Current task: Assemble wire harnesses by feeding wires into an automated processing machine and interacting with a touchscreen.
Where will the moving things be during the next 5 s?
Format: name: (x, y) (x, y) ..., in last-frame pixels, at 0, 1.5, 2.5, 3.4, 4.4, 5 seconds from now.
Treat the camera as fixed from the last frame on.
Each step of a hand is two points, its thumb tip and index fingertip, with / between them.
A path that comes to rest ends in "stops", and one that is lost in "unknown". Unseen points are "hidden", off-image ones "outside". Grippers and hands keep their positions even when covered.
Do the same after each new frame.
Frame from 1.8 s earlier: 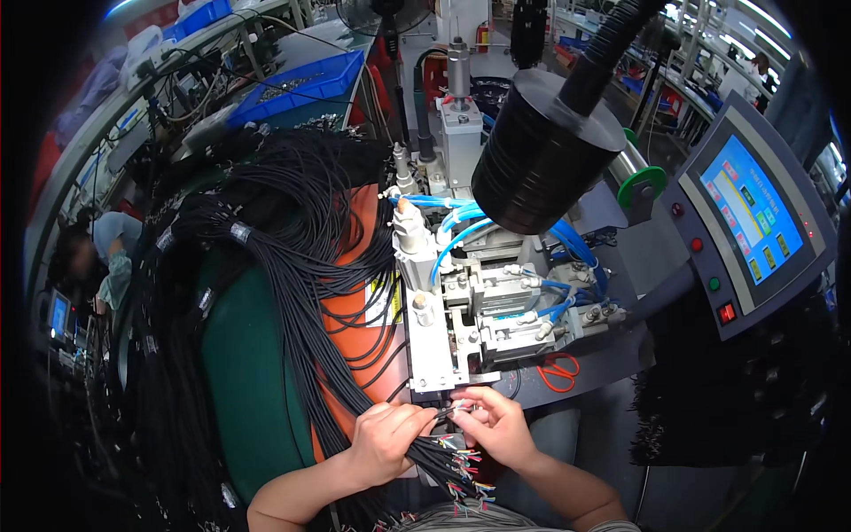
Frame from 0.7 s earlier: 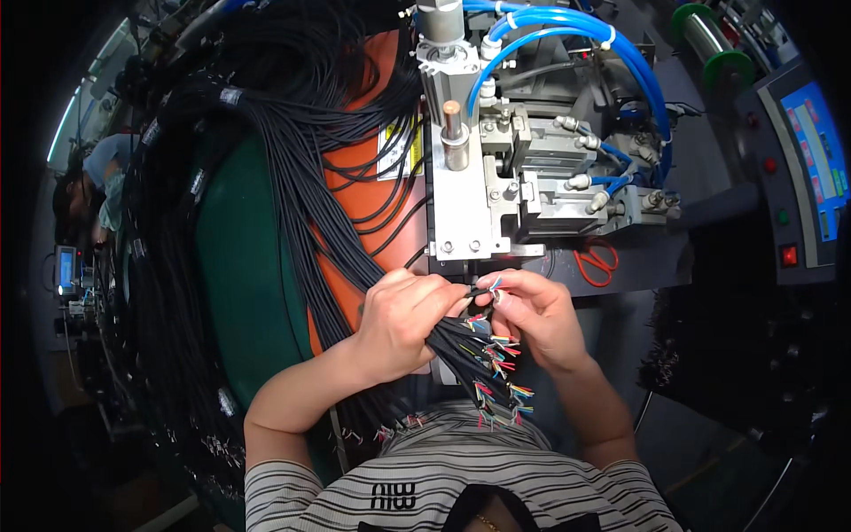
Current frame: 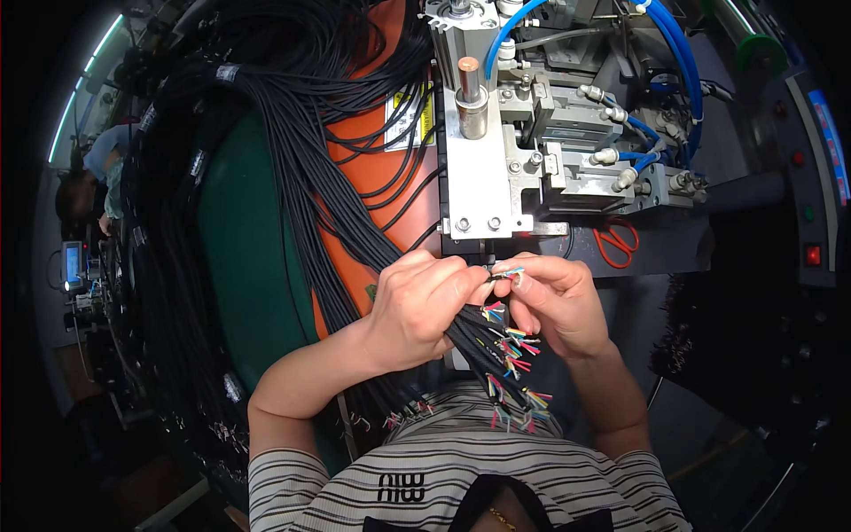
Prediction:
left hand: (485, 316)/(483, 275) (472, 309)/(503, 270) (443, 285)/(446, 265) (462, 307)/(465, 271) (470, 339)/(472, 293) (472, 308)/(490, 263)
right hand: (513, 278)/(496, 267) (513, 273)/(516, 270) (500, 318)/(486, 294) (505, 285)/(493, 268) (500, 283)/(491, 275) (512, 278)/(518, 277)

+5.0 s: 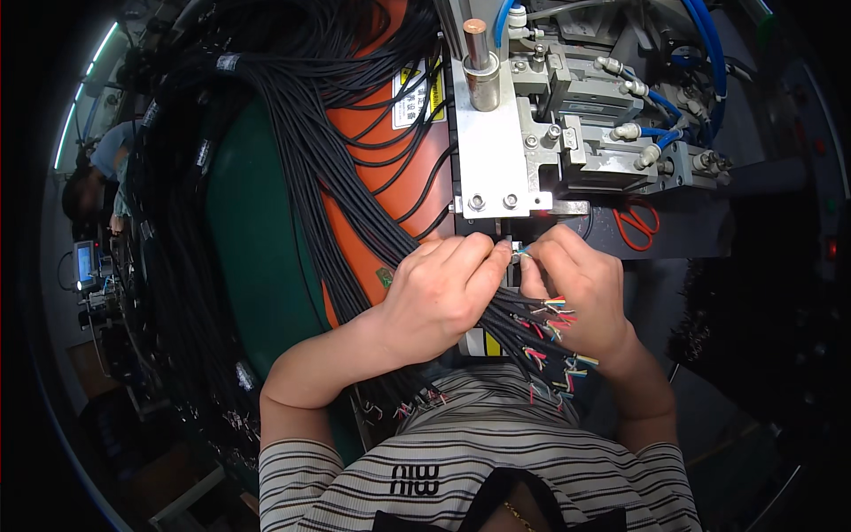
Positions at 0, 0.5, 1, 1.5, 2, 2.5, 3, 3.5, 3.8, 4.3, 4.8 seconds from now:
bundle of black cables with coloured wire ends: (330, 170) (332, 173) (332, 171) (319, 170) (315, 174) (312, 168) (310, 158) (307, 165) (308, 158) (321, 164) (320, 167)
left hand: (487, 292)/(506, 244) (483, 289)/(513, 257) (489, 281)/(508, 250) (434, 277)/(461, 247) (488, 293)/(493, 264) (482, 289)/(505, 253) (492, 285)/(515, 246) (511, 293)/(515, 263) (502, 286)/(504, 254) (497, 302)/(507, 265) (483, 280)/(503, 245)
right hand: (529, 261)/(535, 259) (532, 256)/(531, 252) (531, 249)/(533, 238) (533, 250)/(535, 243) (527, 277)/(517, 261) (540, 263)/(529, 246) (552, 245)/(535, 249) (531, 269)/(526, 253) (550, 248)/(520, 243) (542, 268)/(521, 253) (533, 256)/(539, 254)

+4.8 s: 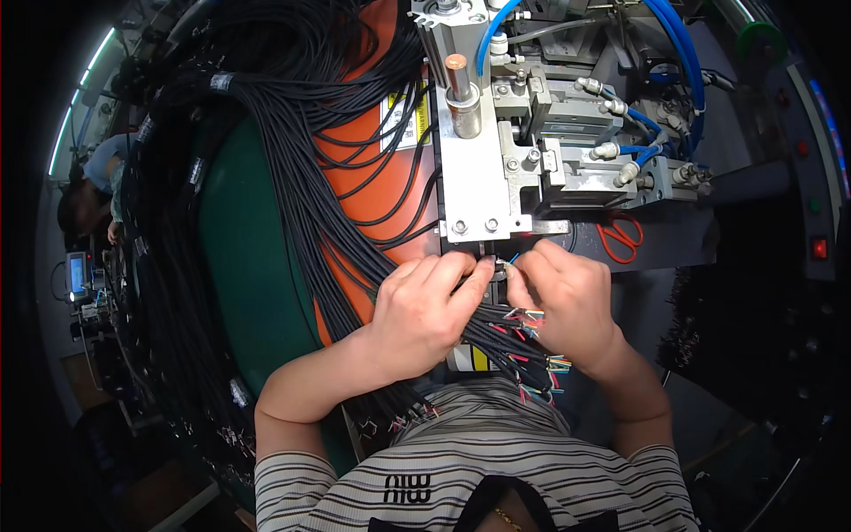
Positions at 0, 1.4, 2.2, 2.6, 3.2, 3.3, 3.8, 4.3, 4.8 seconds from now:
left hand: (469, 298)/(488, 264) (436, 307)/(462, 269) (480, 310)/(488, 274) (483, 307)/(488, 278) (481, 314)/(481, 289) (484, 313)/(480, 292) (468, 312)/(490, 267) (473, 306)/(501, 267) (434, 310)/(466, 270)
right hand: (517, 273)/(523, 272) (515, 268)/(515, 259) (510, 286)/(496, 269) (510, 279)/(493, 271) (512, 278)/(493, 268) (508, 279)/(500, 271) (514, 276)/(517, 273) stops

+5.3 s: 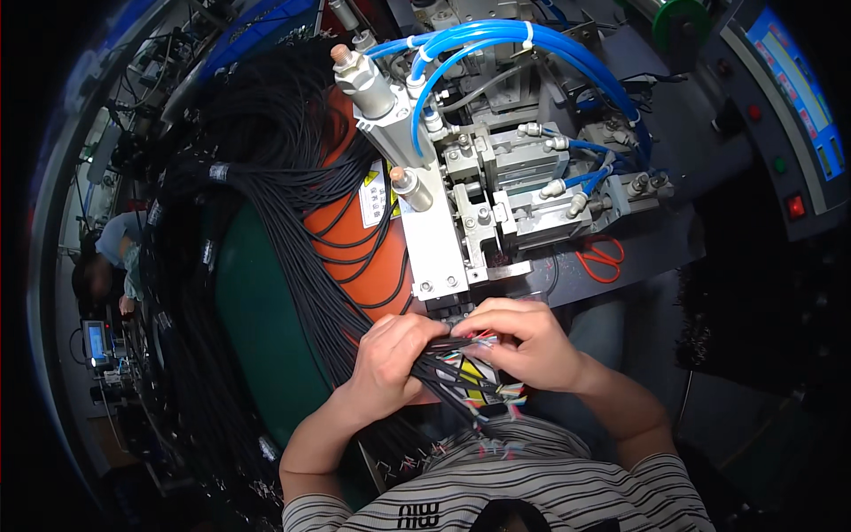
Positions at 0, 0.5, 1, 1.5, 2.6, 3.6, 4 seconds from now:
bundle of black cables with coloured wire ends: (306, 270) (307, 267) (288, 256) (295, 246) (310, 272) stops
left hand: (436, 359)/(443, 323) (443, 358)/(447, 311) (446, 357)/(451, 328) (456, 364)/(457, 325) (468, 365)/(464, 327) (468, 357)/(470, 331) (456, 343)/(466, 310)
right hand: (470, 351)/(456, 331) (481, 326)/(467, 305) (802, 155)/(797, 119) (803, 107)/(795, 80) (492, 330)/(479, 325) (490, 321)/(474, 315) (498, 313)/(502, 311)

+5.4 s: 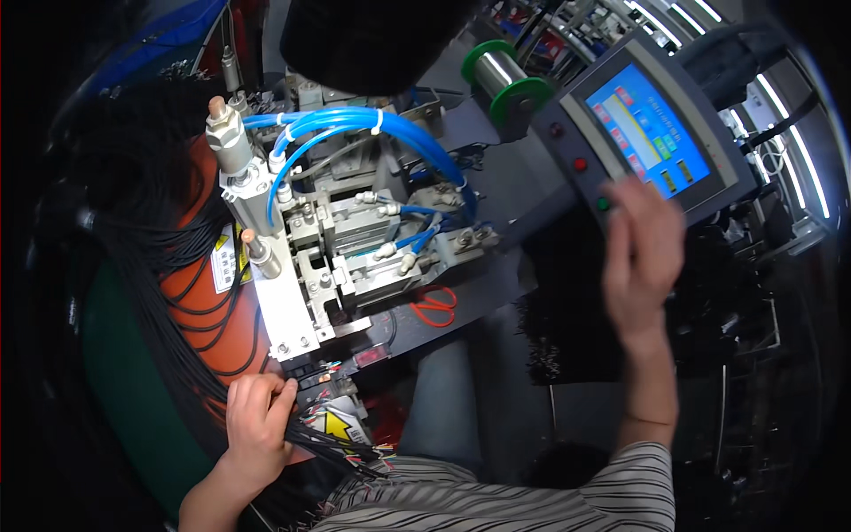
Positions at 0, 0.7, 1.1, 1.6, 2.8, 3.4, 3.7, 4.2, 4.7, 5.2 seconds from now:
bundle of black cables with coloured wire ends: (153, 326) (154, 324) (171, 326) (175, 335) stops
left hand: (288, 417)/(292, 387) (298, 416)/(296, 393) (321, 409)/(316, 383) (328, 409)/(321, 384) (330, 413)/(323, 397) (328, 403)/(327, 365) (328, 403)/(330, 360) (332, 393)/(332, 368) (311, 398)/(315, 371) (315, 398)/(309, 372)
right hand: (609, 212)/(600, 202) (555, 219)/(556, 196) (351, 396)/(330, 362) (351, 383)/(339, 372) (342, 382)/(325, 375) (352, 366)/(356, 363) (352, 358)/(354, 356) (356, 356)/(355, 353) (352, 358)/(352, 349) (331, 385)/(319, 365)

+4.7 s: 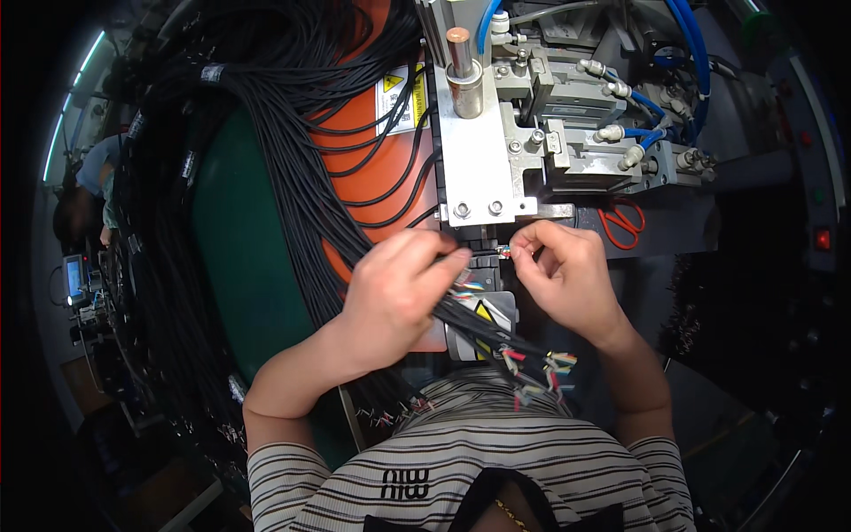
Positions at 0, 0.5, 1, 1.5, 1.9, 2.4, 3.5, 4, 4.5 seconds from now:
left hand: (452, 285)/(469, 255) (457, 287)/(462, 254) (476, 281)/(477, 257) (472, 295)/(491, 264) (479, 296)/(494, 266) (479, 302)/(485, 276) (468, 307)/(486, 249) (467, 291)/(492, 256) (469, 298)/(498, 253)
right hand: (515, 252)/(518, 241) (484, 277)/(479, 249) (503, 263)/(494, 247) (513, 250)/(502, 259) (504, 275)/(501, 255) (517, 267)/(501, 263) (516, 256)/(519, 251) (511, 260)/(515, 254) (520, 255)/(519, 249)

